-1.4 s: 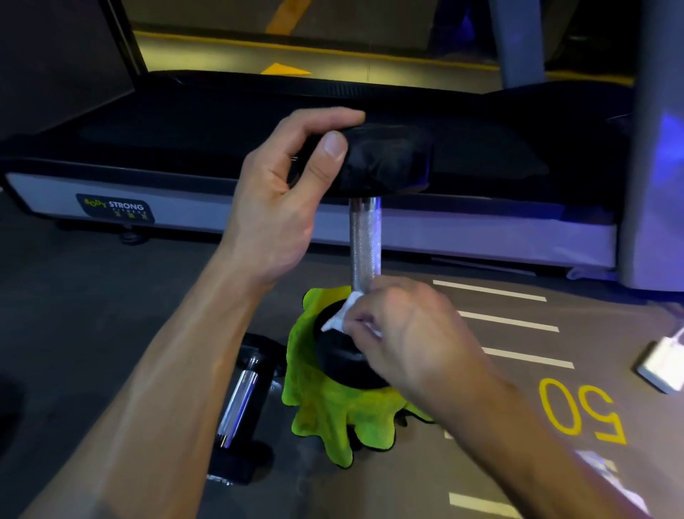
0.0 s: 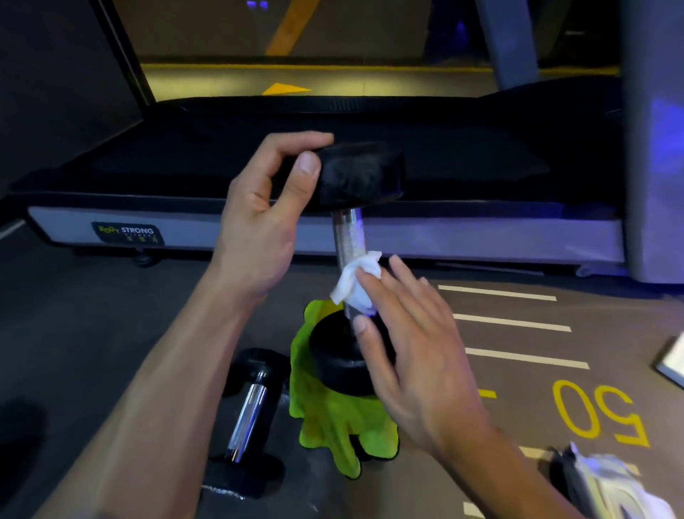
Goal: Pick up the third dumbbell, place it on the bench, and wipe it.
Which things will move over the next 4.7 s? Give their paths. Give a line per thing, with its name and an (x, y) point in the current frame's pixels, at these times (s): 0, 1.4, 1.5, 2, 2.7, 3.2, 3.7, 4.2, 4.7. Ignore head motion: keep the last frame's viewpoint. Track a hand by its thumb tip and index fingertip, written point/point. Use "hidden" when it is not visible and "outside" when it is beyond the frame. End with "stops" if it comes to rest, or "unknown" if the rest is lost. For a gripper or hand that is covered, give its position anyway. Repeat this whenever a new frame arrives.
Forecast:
large black dumbbell with straight steel handle: (353, 260) (375, 269) (372, 271) (366, 271) (374, 275) (370, 272) (365, 274) (359, 280) (358, 277)
white wet wipe: (357, 282) (326, 335) (341, 343) (374, 314) (365, 244) (364, 331) (365, 332) (348, 237) (356, 248)
left hand: (308, 165)/(325, 153) (338, 172)/(337, 159) (335, 174)/(334, 160) (318, 170)/(330, 152) (335, 171)/(346, 155) (399, 172)/(334, 159) (381, 181)/(327, 162) (368, 180)/(326, 156) (365, 178)/(316, 158)
right hand: (365, 320)/(364, 276) (323, 356)/(317, 364) (351, 347)/(337, 360) (373, 329)/(372, 333) (369, 254)/(372, 270) (366, 338)/(361, 348) (369, 338)/(376, 349) (361, 237)/(368, 253) (346, 253)/(367, 251)

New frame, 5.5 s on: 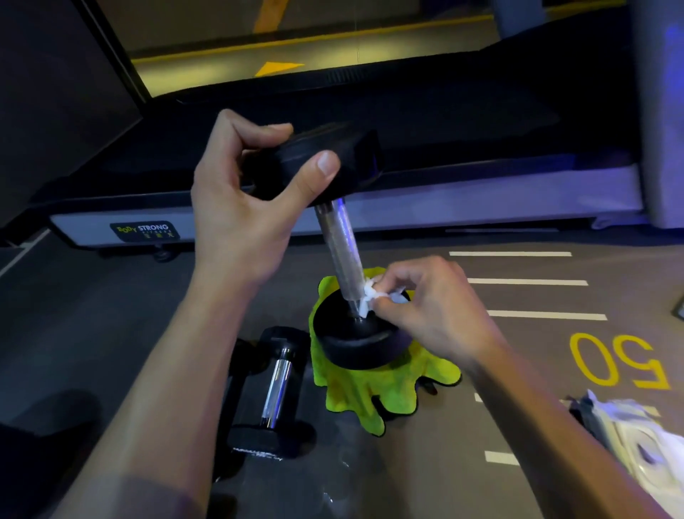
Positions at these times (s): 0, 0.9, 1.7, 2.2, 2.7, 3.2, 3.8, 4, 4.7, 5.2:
large black dumbbell with straight steel handle: (341, 249) (356, 247) (356, 249) (348, 247) (332, 247) (333, 250) (332, 255) stops
white wet wipe: (373, 295) hidden (345, 216) (348, 228) (354, 276) (371, 279) (397, 277) (424, 268) (416, 234) (339, 280)
left hand: (322, 150)/(278, 146) (363, 153)/(308, 144) (357, 142)/(311, 135) (330, 146)/(294, 138) (306, 152)/(270, 147) (338, 147)/(294, 144) (365, 133)/(320, 131) (370, 129)/(325, 128) (361, 137)/(318, 131) (339, 147)/(320, 128)
right hand: (372, 302)/(378, 308) (348, 364)/(339, 354) (350, 208)/(354, 213) (358, 229)/(353, 232) (340, 285)/(352, 279) (372, 271)/(359, 282) (399, 250)/(405, 247) (430, 246)/(416, 234) (404, 207)/(412, 230) (365, 218)/(328, 252)

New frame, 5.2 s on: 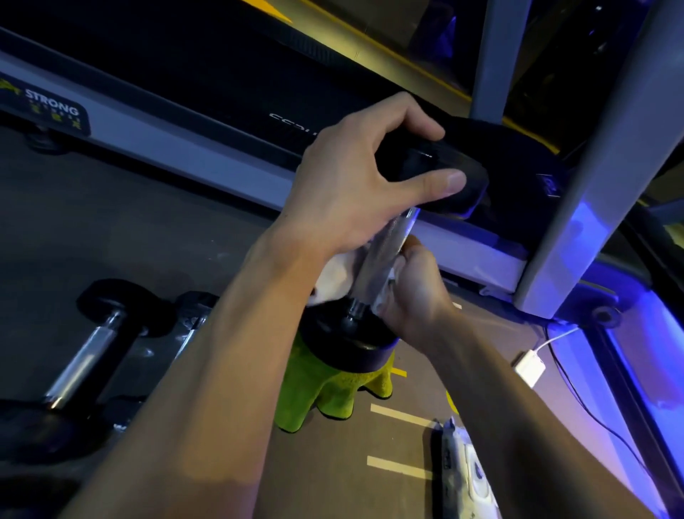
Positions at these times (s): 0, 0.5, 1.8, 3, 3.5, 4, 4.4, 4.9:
large black dumbbell with straight steel handle: (382, 259) (379, 259) (387, 269) (393, 254) (394, 257) (381, 253) (375, 248) (375, 244)
white wet wipe: (342, 278) (379, 302) (358, 307) (383, 275) (359, 285) (381, 229) (378, 231) (375, 233)
left hand: (458, 172)/(433, 140) (460, 175)/(429, 141) (470, 194)/(437, 155) (461, 186)/(437, 143) (466, 183)/(444, 143) (450, 171)/(424, 132) (436, 170)/(410, 131) (438, 170)/(413, 132)
right hand: (388, 229)/(344, 247) (397, 298)/(362, 282) (340, 309)/(356, 297) (351, 251)/(365, 253) (389, 253)/(365, 265) (409, 212)/(379, 217) (397, 199)/(383, 194) (393, 220)/(374, 226)

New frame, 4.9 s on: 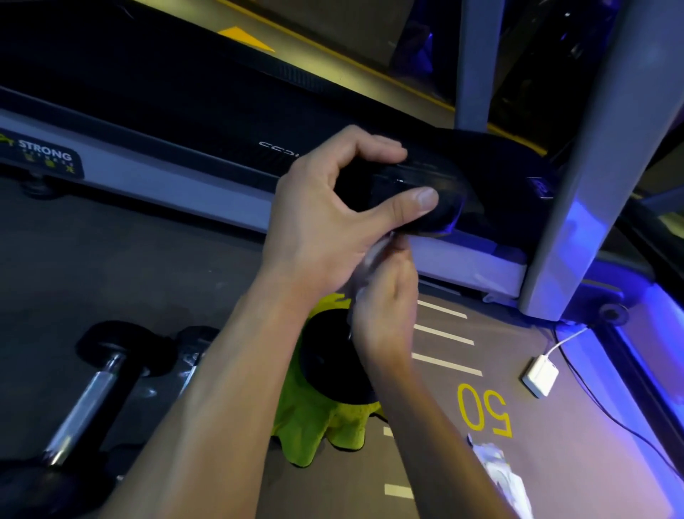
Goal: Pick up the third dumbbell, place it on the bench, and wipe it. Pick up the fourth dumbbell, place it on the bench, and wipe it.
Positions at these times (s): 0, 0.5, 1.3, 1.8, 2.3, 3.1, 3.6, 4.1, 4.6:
large black dumbbell with straight steel handle: (371, 273) (361, 273) (39, 268) outside outside stops
small black dumbbell with contoured chrome handle: hidden hidden outside outside outside outside (356, 315) (376, 302) (372, 302)
white wet wipe: (371, 258) (359, 321) (187, 368) (152, 429) (135, 483) outside (414, 466) (433, 393) (392, 342)
left hand: (427, 194)/(399, 159) (380, 236)/(313, 144) (54, 260)/(62, 267) outside outside outside (376, 272)/(374, 275) (402, 272)/(386, 259) (397, 271)/(386, 264)
right hand: (387, 243)/(369, 251) (349, 307)/(351, 318) (211, 349)/(176, 343) (158, 393)/(151, 417) (140, 448)/(127, 460) outside (425, 442)/(392, 438) (461, 396)/(428, 393) (384, 346)/(389, 323)

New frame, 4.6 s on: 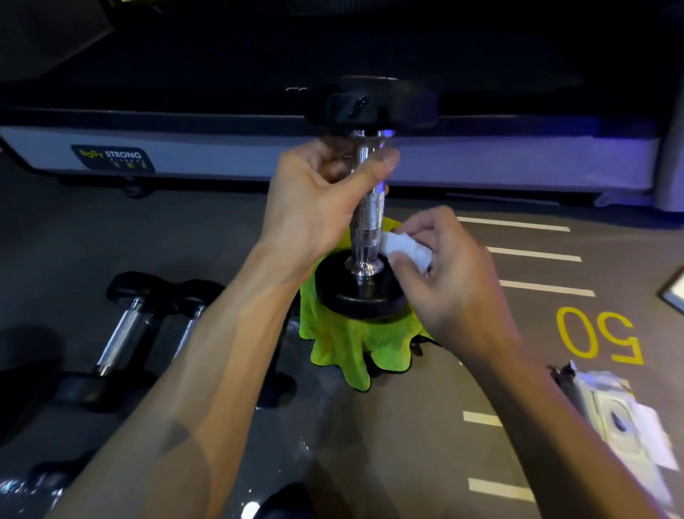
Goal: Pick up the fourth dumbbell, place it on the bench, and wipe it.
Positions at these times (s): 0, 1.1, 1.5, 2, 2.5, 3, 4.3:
small black dumbbell with contoured chrome handle: (368, 207) (368, 210) (366, 209) (364, 204) (364, 201) (366, 197) (366, 189)
white wet wipe: (407, 250) (385, 263) (377, 257) (374, 254) (363, 206) (374, 159) (402, 134)
left hand: (391, 163)/(377, 158) (394, 165)/(381, 163) (395, 172)/(377, 161) (367, 143)/(361, 80) (373, 134)/(362, 72) (315, 54)/(364, 61) (330, 60)/(362, 61)
right hand: (398, 257)/(400, 231) (355, 271)/(353, 268) (353, 268)/(351, 266) (356, 266)/(348, 257) (361, 211)/(363, 216) (369, 183)/(362, 182) (406, 134)/(413, 128)

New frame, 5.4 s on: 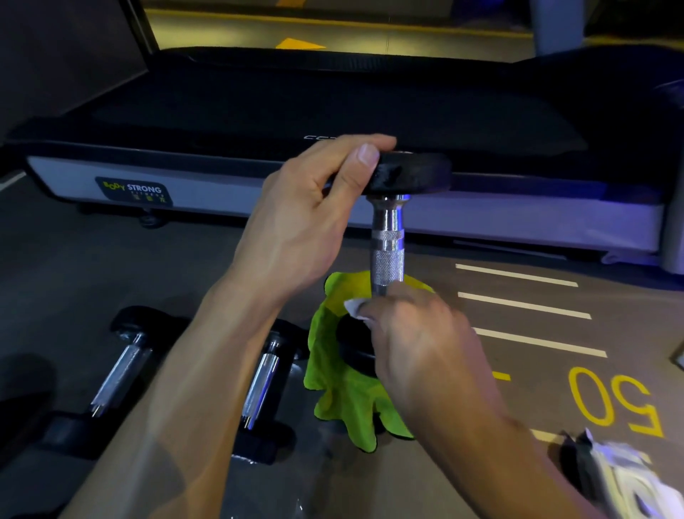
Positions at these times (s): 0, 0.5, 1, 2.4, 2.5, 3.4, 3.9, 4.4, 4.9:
small black dumbbell with contoured chrome handle: (387, 263) (390, 278) (393, 280) (390, 274) (393, 274) (383, 274) (384, 269) (387, 270) (390, 271)
white wet wipe: (357, 308) (346, 324) (368, 345) (399, 317) (377, 330) (388, 244) (379, 271) (409, 235) (391, 226)
left hand: (362, 145)/(386, 141) (370, 155)/(398, 143) (375, 168)/(406, 154) (413, 182)/(405, 153) (420, 183)/(412, 155) (396, 178)/(402, 157) (398, 166)/(399, 146) (394, 156)/(403, 147) (396, 161)/(406, 150)
right hand: (362, 322)/(337, 310) (361, 326)/(338, 318) (392, 356)/(378, 356) (406, 334)/(399, 340) (362, 334)/(357, 341) (392, 258)/(386, 251) (382, 291)/(368, 280) (414, 232)/(407, 223) (394, 235)/(384, 219)

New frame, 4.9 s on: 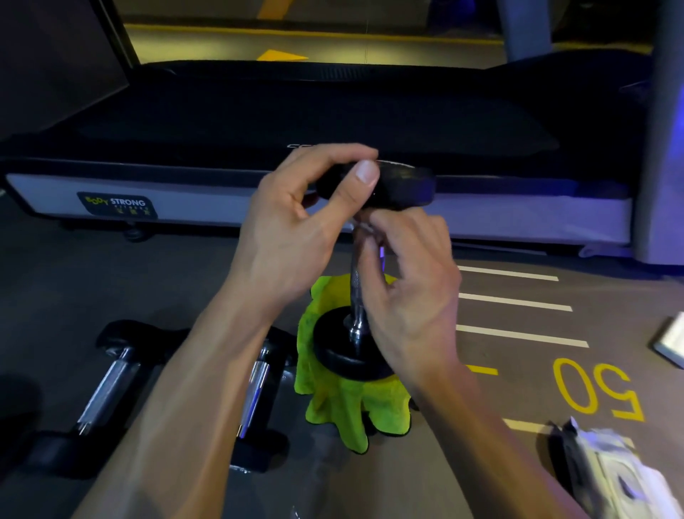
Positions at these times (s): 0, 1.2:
white wet wipe: (367, 228) (371, 319)
right hand: (370, 236)/(360, 222) (359, 323)/(376, 339)

